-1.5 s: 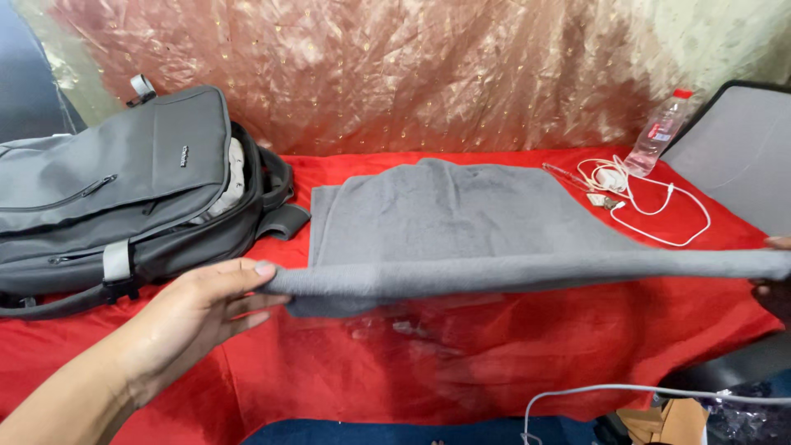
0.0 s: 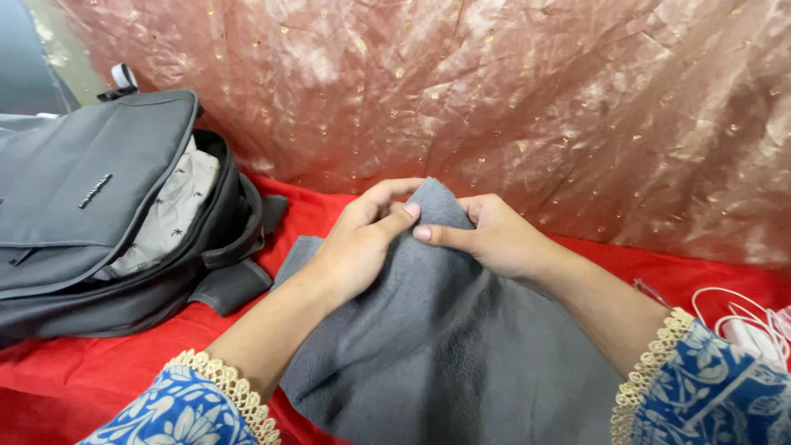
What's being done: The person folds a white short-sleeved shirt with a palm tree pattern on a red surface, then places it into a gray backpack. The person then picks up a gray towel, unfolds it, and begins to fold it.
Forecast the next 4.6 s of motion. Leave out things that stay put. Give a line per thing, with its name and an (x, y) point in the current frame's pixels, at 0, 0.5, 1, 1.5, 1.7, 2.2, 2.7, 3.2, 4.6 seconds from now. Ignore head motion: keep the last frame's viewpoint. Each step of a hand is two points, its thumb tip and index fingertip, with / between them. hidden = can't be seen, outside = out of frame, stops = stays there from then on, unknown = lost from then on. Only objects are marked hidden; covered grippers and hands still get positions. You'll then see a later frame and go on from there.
gray towel: (445, 340) (429, 352) (457, 346) (444, 353) (445, 354) (457, 324) (502, 283) (541, 275) (535, 224)
left hand: (422, 222)/(423, 197) (305, 355)/(291, 344) (364, 254)/(355, 256) (299, 308)/(276, 304) (315, 289)/(286, 286) (450, 190)/(453, 188) (562, 145)/(563, 144) (502, 97)/(518, 109) (384, 155)/(382, 160)
right hand: (425, 229)/(417, 214) (412, 272)/(409, 284) (414, 290)/(413, 309) (424, 347)/(440, 342) (420, 329)/(428, 306) (454, 153)/(425, 155) (567, 100)/(501, 138) (655, 88)/(627, 109) outside

